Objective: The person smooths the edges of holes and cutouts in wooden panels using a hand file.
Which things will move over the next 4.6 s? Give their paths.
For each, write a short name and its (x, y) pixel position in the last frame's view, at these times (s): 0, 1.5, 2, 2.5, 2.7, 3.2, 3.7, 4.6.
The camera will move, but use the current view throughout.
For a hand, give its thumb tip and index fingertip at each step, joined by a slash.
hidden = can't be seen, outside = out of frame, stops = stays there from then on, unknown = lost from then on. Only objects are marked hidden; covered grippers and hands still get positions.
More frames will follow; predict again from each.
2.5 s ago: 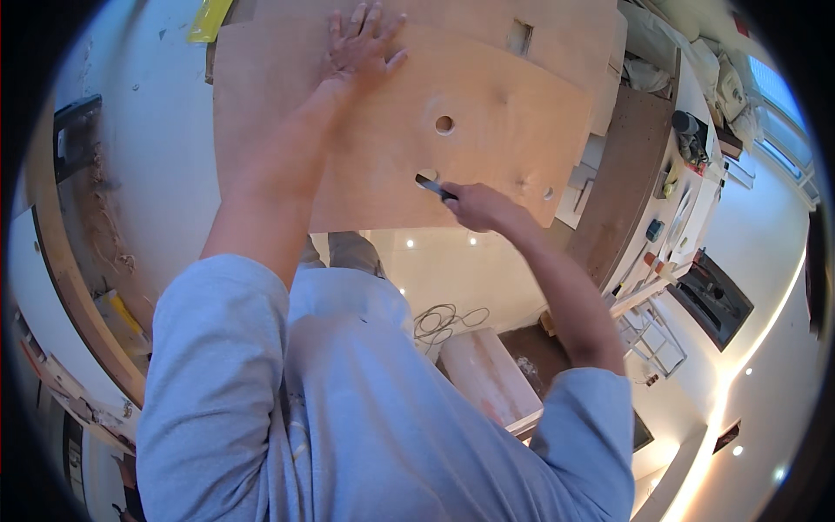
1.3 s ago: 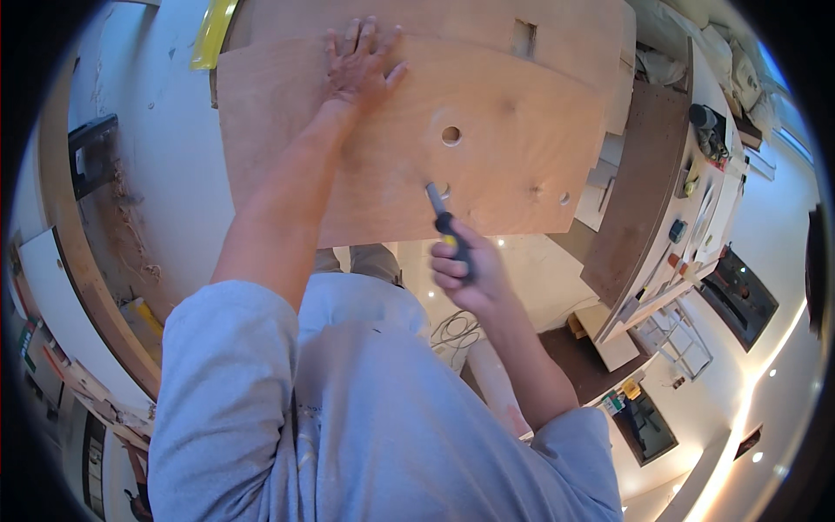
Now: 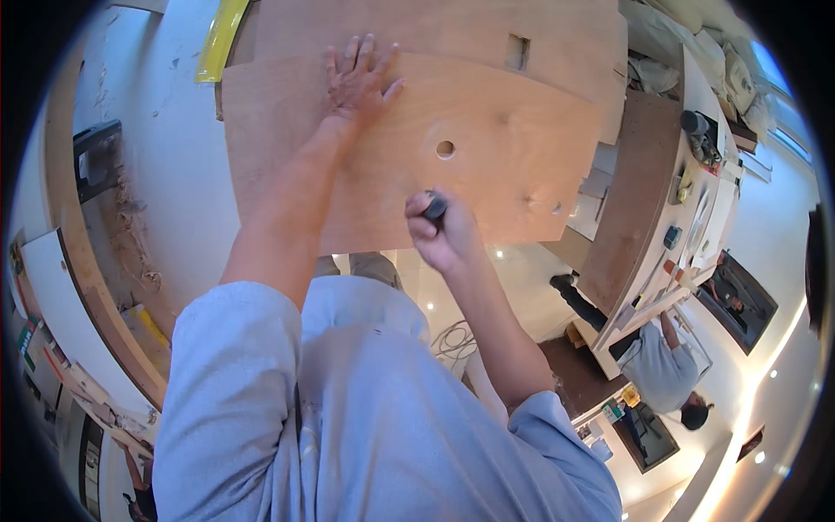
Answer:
hand file with black and yellow handle: (434, 207) (437, 226) (451, 200) (453, 201) (460, 213) (442, 206) (440, 207) (446, 211)
right hand: (435, 191)/(423, 196) (447, 239)/(440, 221) (479, 210)/(467, 200) (474, 211)/(469, 203) (488, 229)/(480, 215) (463, 226)/(470, 229) (471, 206)/(473, 204) (464, 216)/(458, 211)

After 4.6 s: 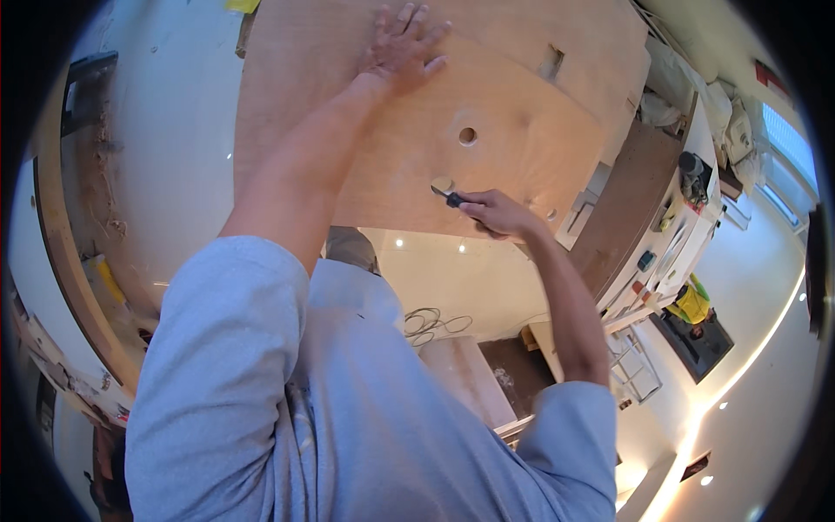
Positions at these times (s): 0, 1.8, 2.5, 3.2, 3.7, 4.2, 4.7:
hand file with black and yellow handle: (451, 198) (428, 230) (453, 239) (512, 169) (473, 246) (456, 223) (413, 218)
right hand: (471, 206)/(462, 201) (432, 209)/(420, 216) (455, 271)/(451, 248) (538, 220)/(539, 199) (496, 259)/(479, 261) (467, 230)/(456, 229) (435, 210)/(427, 199)

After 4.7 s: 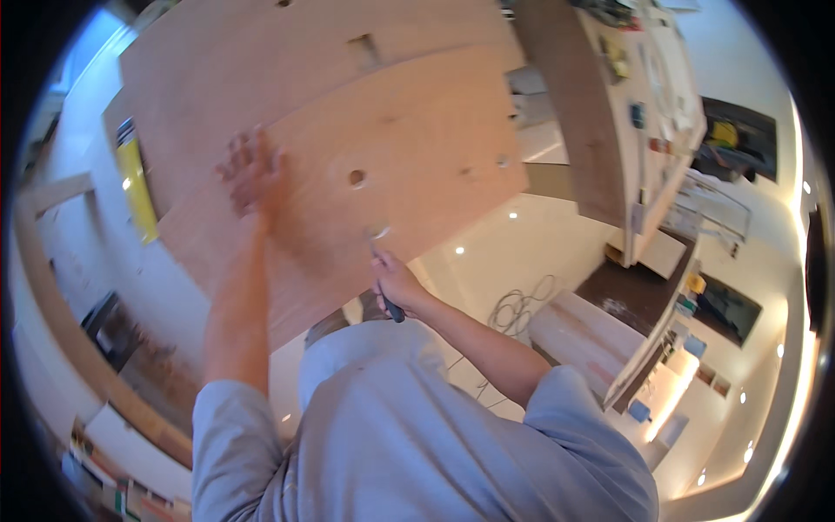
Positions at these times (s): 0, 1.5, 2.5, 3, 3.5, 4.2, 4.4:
hand file with black and yellow handle: (378, 268) (529, 171) (501, 169) (499, 179) (530, 140) (499, 166) (529, 169)
left hand: (280, 149)/(257, 126) (399, 83)/(377, 56) (407, 79)/(386, 53) (405, 80)/(383, 54) (409, 81)/(386, 52) (409, 75)/(385, 50) (400, 80)/(378, 55)
right hand: (388, 249)/(381, 243) (557, 186)/(543, 173) (514, 178)/(502, 163) (514, 186)/(506, 178) (563, 134)/(536, 133) (507, 170)/(495, 164) (544, 164)/(532, 171)

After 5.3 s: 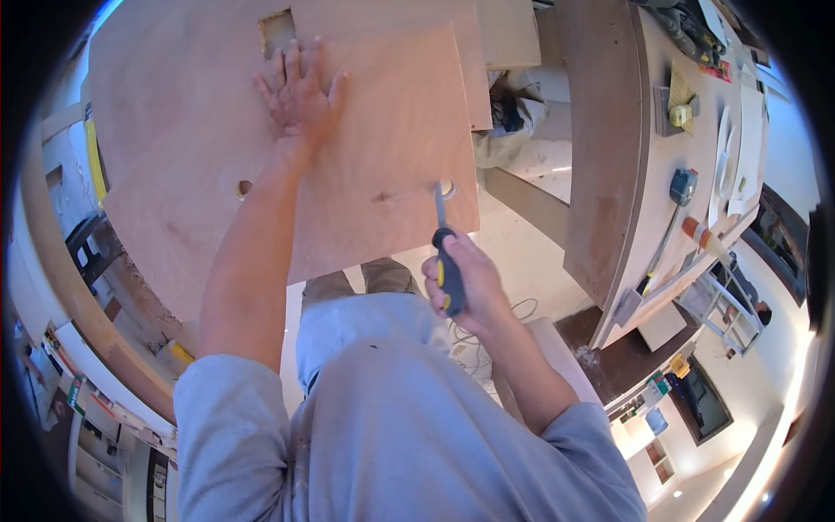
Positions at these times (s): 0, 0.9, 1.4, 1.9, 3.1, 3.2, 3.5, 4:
hand file with black and yellow handle: (442, 228) (471, 206) (427, 204) (470, 191) (460, 209) (463, 212) (524, 276) (423, 220)
left hand: (343, 71)/(320, 35) (340, 75)/(316, 40) (342, 69)/(319, 34) (343, 70)/(316, 36) (351, 64)/(326, 29) (352, 64)/(328, 28) (348, 61)/(323, 26) (321, 70)/(305, 31)
right hand: (446, 235)/(439, 236) (477, 181)/(461, 178) (424, 203)/(418, 202) (508, 220)/(503, 204) (482, 239)/(473, 216) (476, 241)/(468, 216) (505, 330)/(515, 311) (389, 227)/(398, 226)

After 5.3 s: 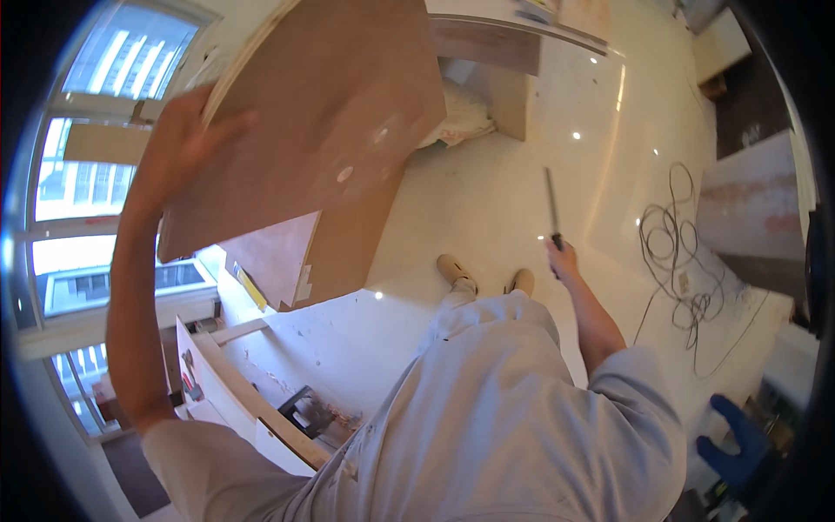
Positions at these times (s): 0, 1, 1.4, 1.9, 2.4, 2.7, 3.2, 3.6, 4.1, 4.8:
hand file with black and yellow handle: (553, 215) (585, 260) (617, 317) (526, 436) (568, 430) (543, 460) (558, 473) (629, 463) (642, 441) (637, 427)
plywood panel with round holes: (313, 117) (663, 234) (493, 218) (485, 239) (626, 319) (690, 356) (702, 402) (689, 407) (691, 422) (680, 444)
left hand: (258, 113)/(247, 105) (482, 127)/(463, 113) (431, 179)/(428, 166) (453, 218)/(446, 207) (610, 270)/(607, 253) (696, 304)/(693, 291) (705, 389)/(710, 382) (694, 391)/(701, 385) (693, 392)/(697, 381) (657, 403)/(659, 407)
right hand: (550, 238)/(553, 246) (558, 224)/(556, 225) (578, 345)/(581, 348) (508, 431)/(503, 433) (546, 435)/(541, 438) (529, 457)/(522, 461) (547, 469)/(537, 470) (607, 473)/(600, 474) (628, 455)/(628, 452) (629, 454)/(633, 451)

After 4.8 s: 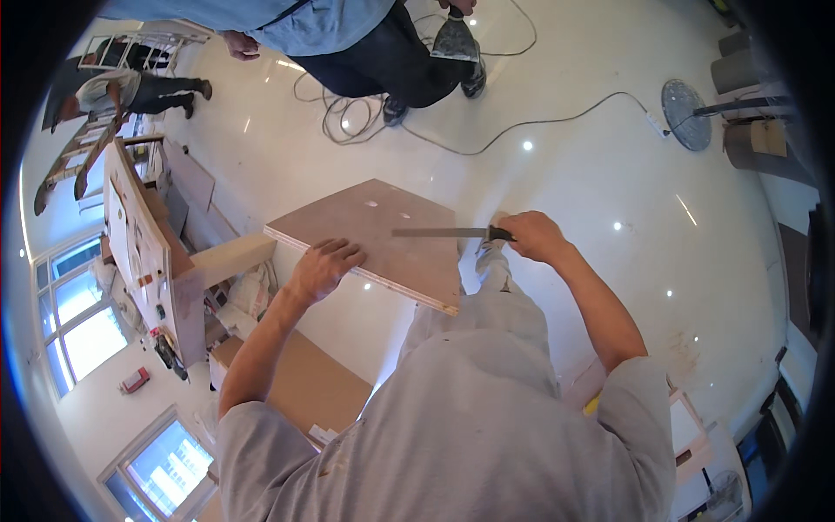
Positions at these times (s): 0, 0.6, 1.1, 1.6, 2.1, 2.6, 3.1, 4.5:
hand file with black and yellow handle: (457, 232) (585, 250) (550, 259) (461, 272) (510, 260) (580, 284) (559, 283) (559, 282)
plywood panel with round holes: (378, 238) (399, 256) (388, 269) (387, 272) (379, 279) (376, 287) (378, 287) (379, 266)
left hand: (347, 262)/(360, 253) (360, 282)/(370, 268) (354, 290)/(362, 280) (391, 286)/(388, 282) (372, 306)/(368, 305) (362, 321)/(354, 326) (366, 319)/(359, 324) (370, 284)/(368, 284)
right hand: (513, 237)/(512, 229) (594, 279)/(604, 278) (564, 293)/(575, 289) (487, 303)/(497, 291) (526, 292)/(537, 288) (579, 305)/(587, 310) (565, 305)/(574, 307) (559, 305)/(567, 308)

